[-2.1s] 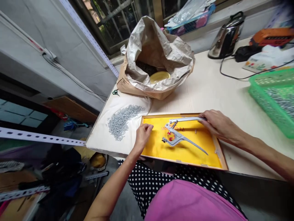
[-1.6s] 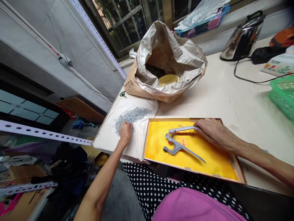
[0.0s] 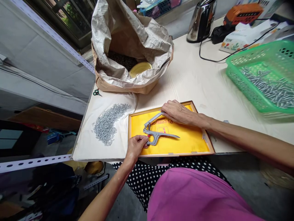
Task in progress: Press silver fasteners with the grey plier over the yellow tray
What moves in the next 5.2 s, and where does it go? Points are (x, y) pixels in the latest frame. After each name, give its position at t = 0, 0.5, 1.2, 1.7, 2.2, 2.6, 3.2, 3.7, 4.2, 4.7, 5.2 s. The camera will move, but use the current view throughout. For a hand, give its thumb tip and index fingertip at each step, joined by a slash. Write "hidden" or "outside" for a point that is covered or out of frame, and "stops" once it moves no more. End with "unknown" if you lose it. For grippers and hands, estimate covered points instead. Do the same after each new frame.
grey metal plier: (156, 134) (156, 135) (157, 143) (156, 143) (155, 135) (157, 128) (150, 131) (164, 127) (157, 135) (153, 139) (155, 138)
small silver fastener: (148, 140) (148, 141) (148, 147) (148, 148) hidden hidden hidden hidden hidden hidden hidden
left hand: (149, 137)/(147, 140) (147, 139)/(147, 143) (148, 146)/(147, 149) (147, 146)/(146, 149) (157, 135)/(155, 123) (158, 129)/(156, 126) (167, 137)/(168, 135) (144, 137)/(145, 138) (115, 122)/(117, 122) (119, 123)/(121, 124) (150, 140)/(147, 141)
right hand: (162, 114)/(164, 115) (161, 115)/(163, 116) (163, 150)/(159, 122) (163, 145)/(160, 126) (160, 133)/(155, 123) (162, 125)/(162, 126) (160, 113)/(160, 115) (180, 109)/(181, 110) (170, 117)/(172, 117) (159, 121)/(163, 122) (159, 119)/(163, 120)

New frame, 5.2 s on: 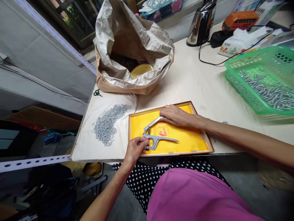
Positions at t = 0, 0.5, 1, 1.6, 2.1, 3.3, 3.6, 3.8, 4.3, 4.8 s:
grey metal plier: (156, 138) (156, 137) (156, 137) (157, 142) (157, 143) (155, 141) (158, 138) (158, 134) (157, 131) (150, 129)
left hand: (151, 140)/(148, 142) (149, 141)/(147, 144) (149, 143)/(148, 146) (151, 146)/(148, 151) (150, 145)/(147, 146) (155, 145)/(152, 133) (161, 138)/(158, 125) (161, 134)/(158, 127) (155, 130)/(152, 121) (167, 140)/(167, 132)
right hand: (161, 120)/(164, 120) (160, 119)/(164, 119) (160, 118)/(162, 120) (163, 145)/(156, 123) (164, 144)/(159, 126) (160, 142)/(153, 125) (161, 136)/(159, 124) (164, 128)/(160, 127) (161, 131)/(159, 119) (160, 113)/(158, 113)

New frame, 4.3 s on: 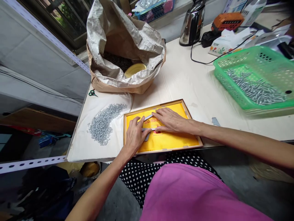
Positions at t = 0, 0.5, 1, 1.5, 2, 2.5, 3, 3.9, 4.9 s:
grey metal plier: (151, 129) (144, 127) (147, 130) (142, 129) (150, 134) (151, 135) (150, 133) (151, 134) (154, 130)
left hand: (149, 128)/(146, 120) (160, 137)/(160, 129) (141, 135)/(139, 139) (169, 117)/(169, 117) (108, 130)/(110, 131) (109, 132)/(112, 133) (144, 137)/(142, 141) (148, 141)/(144, 146) (155, 134)/(154, 122)
right hand: (154, 129)/(153, 117) (154, 111)/(152, 111) (155, 131)/(157, 130) (160, 135)/(155, 135) (160, 134)/(159, 135) (160, 134)/(160, 135) (159, 130)/(158, 133) (158, 136)/(153, 124) (160, 133)/(157, 123)

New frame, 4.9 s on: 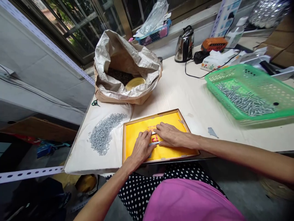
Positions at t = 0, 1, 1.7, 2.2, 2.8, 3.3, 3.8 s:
grey metal plier: (153, 140) (147, 143) (159, 129) (165, 119) (151, 142) (151, 142) (149, 139)
left hand: (154, 144)/(153, 132) (130, 146)/(133, 150) (147, 136)/(147, 141) (150, 133)/(151, 132) (125, 118)/(127, 118) stops
right hand: (159, 143)/(156, 133) (155, 142)/(158, 142) (169, 130)/(170, 132) (178, 127)/(178, 125) (158, 140)/(161, 142) (160, 140)/(161, 140) (160, 132)/(158, 133)

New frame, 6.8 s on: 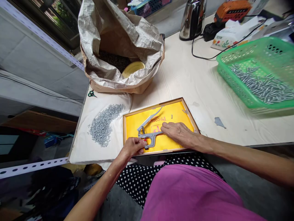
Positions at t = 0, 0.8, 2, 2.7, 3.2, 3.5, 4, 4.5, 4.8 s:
grey metal plier: (152, 135) (152, 135) (154, 125) (165, 123) (157, 128) (177, 124) (152, 131) stops
left hand: (151, 143)/(146, 146) (150, 142)/(145, 148) (153, 125)/(151, 118) (142, 130)/(145, 133) (117, 115)/(119, 114) (124, 108)/(124, 109) (123, 109)/(126, 108) (145, 136)/(142, 138) (148, 138)/(144, 141)
right hand: (166, 133)/(162, 134) (160, 134)/(154, 119) (157, 125)/(156, 121) (177, 122)/(178, 127) (170, 129)/(172, 134) (191, 129)/(189, 133) (161, 128)/(161, 131) (159, 130)/(160, 132) (158, 129)/(160, 132)

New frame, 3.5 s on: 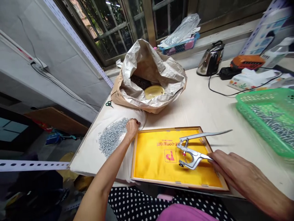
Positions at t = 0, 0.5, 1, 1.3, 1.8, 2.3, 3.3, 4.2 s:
grey metal plier: (196, 154) (165, 154) (165, 155) stops
small silver fastener: hidden hidden (157, 159) (158, 162) (158, 163) (158, 164) (158, 165) hidden
left hand: (138, 123)/(138, 123) (138, 124)/(139, 123) (159, 159)/(154, 160) (161, 161)/(156, 163) (161, 161)/(157, 165) (161, 165)/(157, 168) (162, 166)/(158, 168) (163, 160)/(159, 154)
right hand: (213, 164)/(211, 168) (175, 153)/(175, 156) (173, 154)/(173, 158) (172, 154)/(173, 157) (172, 155)/(173, 158) (172, 156)/(172, 159) (172, 155)/(173, 158) (171, 158)/(171, 144)

